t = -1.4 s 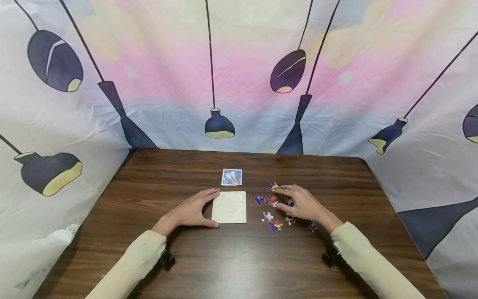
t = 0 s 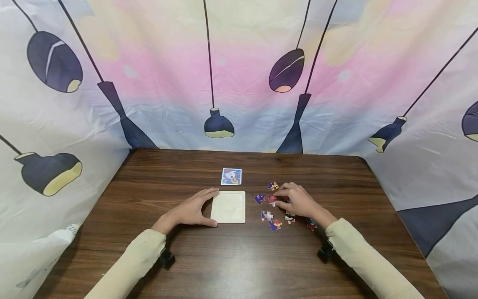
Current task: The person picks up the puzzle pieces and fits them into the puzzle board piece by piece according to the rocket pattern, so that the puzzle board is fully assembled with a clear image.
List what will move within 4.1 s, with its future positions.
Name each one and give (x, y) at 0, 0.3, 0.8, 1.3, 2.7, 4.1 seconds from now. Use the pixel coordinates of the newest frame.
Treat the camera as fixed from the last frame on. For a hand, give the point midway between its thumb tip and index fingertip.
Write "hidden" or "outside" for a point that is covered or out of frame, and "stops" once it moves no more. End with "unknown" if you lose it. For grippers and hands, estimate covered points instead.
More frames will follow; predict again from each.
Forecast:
red corner puzzle piece: (273, 200) (273, 199) (263, 194) (249, 195) (221, 198) (220, 197)
right hand: (268, 201) (268, 199) (260, 195) (244, 195) (216, 198) (217, 197)

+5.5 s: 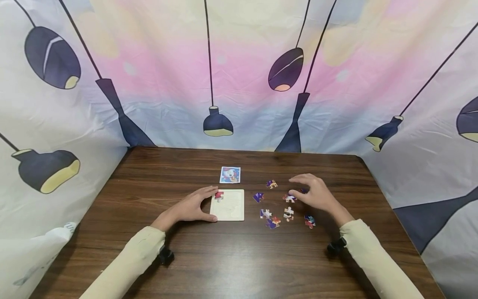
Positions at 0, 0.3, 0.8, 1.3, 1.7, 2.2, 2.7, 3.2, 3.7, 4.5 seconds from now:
pink, white and navy puzzle piece: (290, 199) (290, 199) (290, 199) (290, 198) (290, 198) (290, 195) (285, 188) (271, 184) (253, 186) (232, 193)
right hand: (284, 187) (288, 192) (285, 197) (286, 198) (286, 199) (287, 196) (281, 189) (268, 185) (250, 187) (228, 194)

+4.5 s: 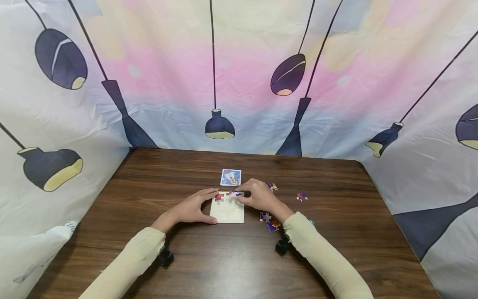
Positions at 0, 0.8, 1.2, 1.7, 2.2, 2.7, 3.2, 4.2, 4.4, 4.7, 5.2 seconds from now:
right hand: (229, 196) (224, 198) (223, 198) (223, 199) (222, 199) (233, 193) (256, 189) (266, 193) (260, 197) (255, 199) (255, 201)

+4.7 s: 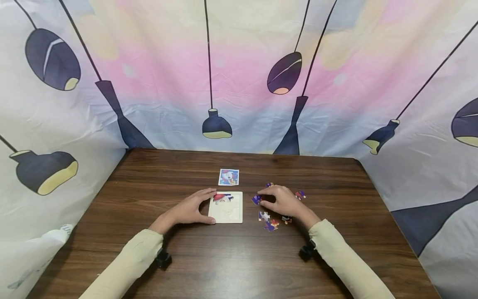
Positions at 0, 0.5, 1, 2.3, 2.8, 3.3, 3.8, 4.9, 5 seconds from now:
dark purple corner puzzle piece: (256, 199) (257, 199) (258, 200) (258, 201) (257, 202) (255, 196) (247, 193) (235, 197) (235, 197)
right hand: (254, 198) (253, 201) (252, 202) (253, 200) (253, 202) (251, 196) (243, 193) (230, 198) (230, 198)

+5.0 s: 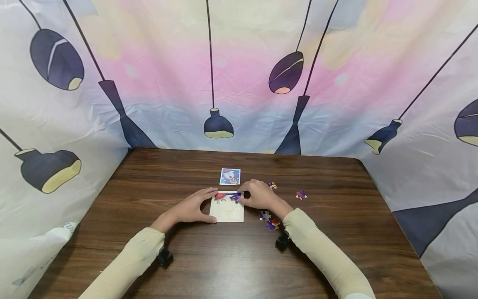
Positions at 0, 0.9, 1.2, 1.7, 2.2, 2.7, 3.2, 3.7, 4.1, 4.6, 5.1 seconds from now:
white puzzle piece with purple edge: (265, 216) (265, 216) (265, 216) (265, 216) (265, 216) (264, 215) (264, 209) (264, 209) (264, 209) (260, 205) (251, 203)
right hand: (231, 197) (230, 198) (230, 198) (242, 197) (255, 207) (259, 214) (260, 208) (260, 210) (259, 210) (256, 206) (245, 204)

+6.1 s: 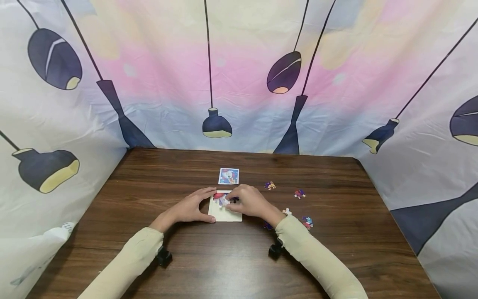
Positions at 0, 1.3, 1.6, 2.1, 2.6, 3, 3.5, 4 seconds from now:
right hand: (219, 204) (212, 205) (211, 206) (211, 206) (214, 199) (231, 193) (256, 195) (277, 205)

